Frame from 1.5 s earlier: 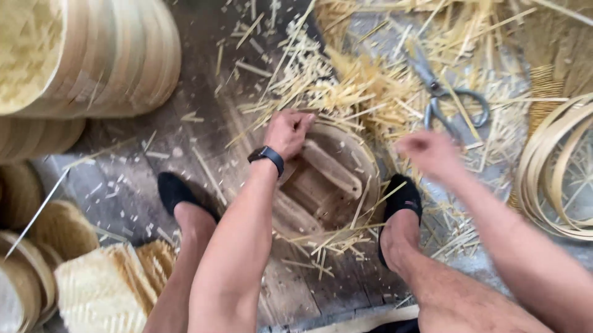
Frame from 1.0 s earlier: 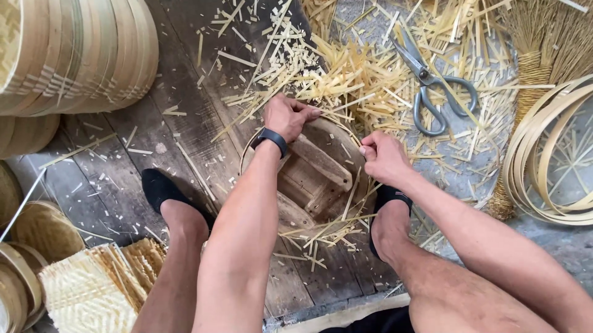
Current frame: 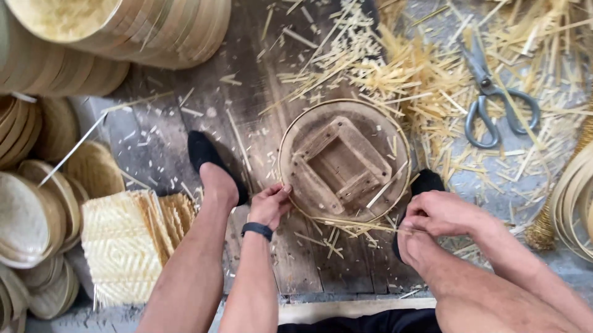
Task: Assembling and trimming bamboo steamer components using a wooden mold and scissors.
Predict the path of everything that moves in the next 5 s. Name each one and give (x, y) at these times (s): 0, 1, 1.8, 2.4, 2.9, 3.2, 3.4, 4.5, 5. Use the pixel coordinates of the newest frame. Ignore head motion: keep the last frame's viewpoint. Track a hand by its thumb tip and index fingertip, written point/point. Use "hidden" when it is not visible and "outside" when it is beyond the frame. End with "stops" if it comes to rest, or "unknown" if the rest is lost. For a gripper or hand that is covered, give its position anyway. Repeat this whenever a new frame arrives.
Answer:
round wooden mold: (344, 164) (343, 162) (359, 121) (381, 147) (402, 177) hidden hidden hidden (358, 146)
round woven bamboo tray: (344, 164) (343, 162) (330, 113) (262, 128) (328, 131) (343, 137) (344, 137) (361, 135) outside
left hand: (287, 187)/(285, 187) (330, 220)/(325, 225) (306, 189)/(290, 157) (159, 153)/(195, 146) (246, 159)/(266, 147) (262, 161)/(276, 149) (257, 140)/(274, 135) (292, 205)/(315, 188) (78, 8)/outside
right hand: (410, 226)/(411, 223) (403, 182)/(408, 179) (349, 141)/(344, 118) (439, 143)/(400, 140) (447, 160)/(440, 140) (429, 160)/(430, 130) (425, 154)/(430, 132) (430, 172)/(426, 163) (418, 181)/(420, 173)

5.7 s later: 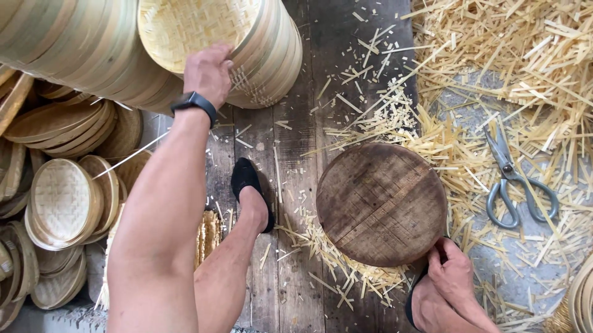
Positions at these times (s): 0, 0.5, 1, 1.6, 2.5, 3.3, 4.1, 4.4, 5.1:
round wooden mold: (382, 205) (381, 204) (383, 206) (384, 208) (372, 204) (368, 203) (366, 220) (369, 280) (369, 280)
round woven bamboo tray: (199, 23) (181, 31) (204, 36) stops
square woven bamboo mat: (110, 254) (110, 254) (110, 254) (110, 254) (136, 254) (130, 246) outside (248, 233) (393, 199)
left hand: (223, 61)/(232, 47) (235, 43)/(232, 46) (207, 32)/(208, 32) (159, 73)/(159, 83) (193, 263)/(168, 264) (163, 267)/(146, 258) outside (236, 279)/(244, 248) (335, 198)/(329, 198)
right hand: (433, 247)/(434, 239) (434, 245)/(436, 238) (434, 248)/(437, 244) (436, 250)/(437, 243) (448, 239)/(451, 232) (457, 235)/(460, 233) (460, 234)/(465, 234) (501, 214)/(491, 210) (462, 210)/(467, 204)

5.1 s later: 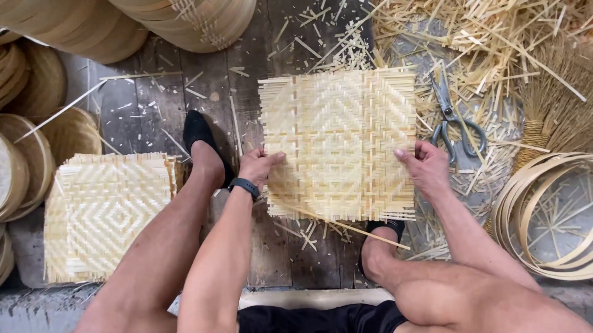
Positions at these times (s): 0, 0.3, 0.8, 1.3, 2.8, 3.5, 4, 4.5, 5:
square woven bamboo mat: (338, 145) (335, 144) (360, 130) (331, 141) (337, 138) stops
bamboo hoop: hidden hidden hidden hidden (563, 112) (381, 175) (370, 142) (346, 143) (338, 131)
left hand: (283, 154)/(277, 155) (283, 156)/(274, 160) (336, 177)/(335, 184) (281, 152)/(272, 148) (278, 99)/(275, 86) (268, 104)/(265, 129) (264, 107)/(276, 130) (257, 111)/(271, 125) (278, 134)/(276, 116)
right hand: (396, 153)/(400, 148) (395, 152)/(414, 139) (338, 173)/(337, 143) (337, 175)/(336, 145) outside (532, 127)/(506, 102) (506, 115)/(474, 108) (438, 131)/(442, 114) (398, 126)/(405, 121)

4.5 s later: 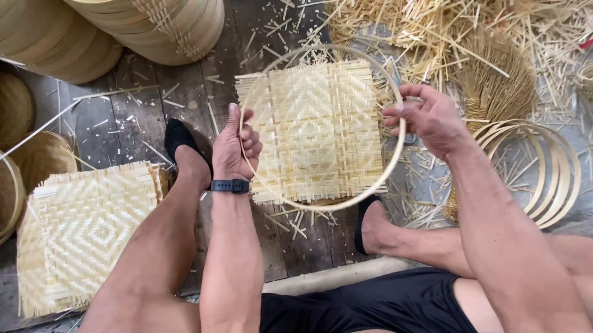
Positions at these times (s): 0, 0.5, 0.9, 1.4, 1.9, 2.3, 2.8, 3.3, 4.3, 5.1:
square woven bamboo mat: (313, 132) (313, 132) (313, 132) (313, 132) (313, 132) (313, 132) (318, 122) (314, 124) (311, 146) (313, 132)
bamboo hoop: (322, 128) (310, 127) (310, 127) (310, 133) (314, 134) (312, 137) (322, 132) (316, 135) (313, 148) (313, 134)
left hand: (236, 107)/(251, 119) (253, 136)/(249, 119) (254, 138)/(247, 133) (256, 144)/(251, 140) (257, 143)/(253, 141) (256, 146)/(252, 142) (305, 75)/(304, 65) (301, 78)/(303, 78) (267, 97)/(265, 116) (237, 127)/(235, 135)
right hand: (396, 106)/(397, 94) (361, 114)/(366, 109) (363, 116)/(366, 112) (364, 116)/(368, 113) (365, 120)/(370, 116) (365, 123)/(369, 120) (293, 187)/(289, 156) (301, 86)/(305, 66) (338, 83)/(340, 102) (415, 109)/(419, 114)

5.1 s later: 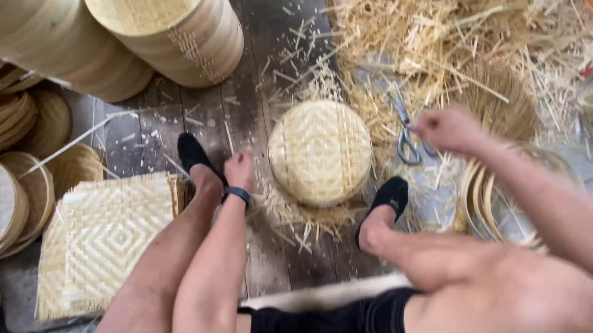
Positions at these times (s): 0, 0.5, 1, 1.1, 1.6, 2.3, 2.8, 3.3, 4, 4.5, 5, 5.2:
round wooden mold: hidden (320, 150) (317, 158) (317, 163) (315, 158) (314, 156) (315, 161) (319, 165) stops
square woven bamboo mat: (320, 153) (321, 139) (318, 156) (318, 162) (317, 160) (315, 158) (316, 162) (319, 166) stops
bamboo hoop: (320, 154) (321, 139) (317, 158) (317, 163) (315, 158) (314, 156) (315, 161) (319, 165) stops
grey metal scissors: (408, 128) (408, 128) (408, 128) (408, 128) (401, 131) (413, 110) (365, 140) (362, 137) (400, 156) (372, 144) (370, 142) (373, 135)
left hand: (249, 148)/(247, 155) (239, 148)/(257, 148) (246, 130)/(265, 138) (265, 130)/(249, 136) (340, 171)/(329, 132) (339, 170)/(331, 135) (341, 175)/(334, 138) (339, 187)/(343, 151) (351, 154)/(308, 150) (349, 171)/(321, 146) (347, 186)/(325, 149) (345, 190)/(328, 151)
right hand: (414, 129)/(419, 135) (396, 127)/(383, 142) (381, 144)/(364, 145) (385, 151)/(388, 147) (404, 162)/(423, 145) (415, 132)/(416, 135) (367, 156)/(383, 144) (365, 149)/(384, 140) (405, 173)/(415, 161) (379, 155)/(392, 155) (384, 151)/(391, 149) (377, 147)/(389, 136)

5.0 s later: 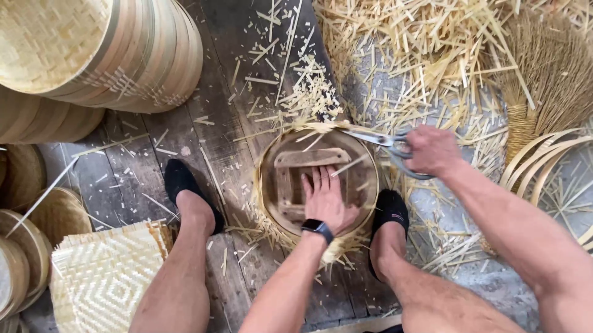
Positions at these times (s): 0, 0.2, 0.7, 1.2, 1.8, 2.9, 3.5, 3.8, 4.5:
round wooden mold: (319, 183) (321, 181) (320, 181) (320, 183) (315, 178) (307, 178) stops
square woven bamboo mat: (318, 185) (320, 183) (319, 183) (319, 184) (314, 179) (307, 178) stops
bamboo hoop: (319, 183) (321, 181) (320, 181) (320, 183) (315, 178) (307, 178) stops
grey metal scissors: (386, 142) (388, 138) (381, 135) (373, 135) (362, 129) (369, 137) (376, 134) (353, 126) (374, 137)
left hand: (358, 208)/(327, 162) (355, 213)/(331, 166) (343, 223)/(335, 174) (325, 226)/(338, 182) (355, 176)/(313, 142) (327, 216)/(337, 166) (351, 190)/(316, 159) (351, 193)/(317, 158) (328, 225)/(328, 178)
right hand: (406, 151)/(415, 145) (395, 152)/(411, 134) (387, 151)/(402, 128) (376, 148)/(399, 128) (372, 149)/(395, 120) (390, 146)/(396, 140) (401, 147)/(409, 138) (375, 147)/(381, 120) (398, 148)/(406, 142)

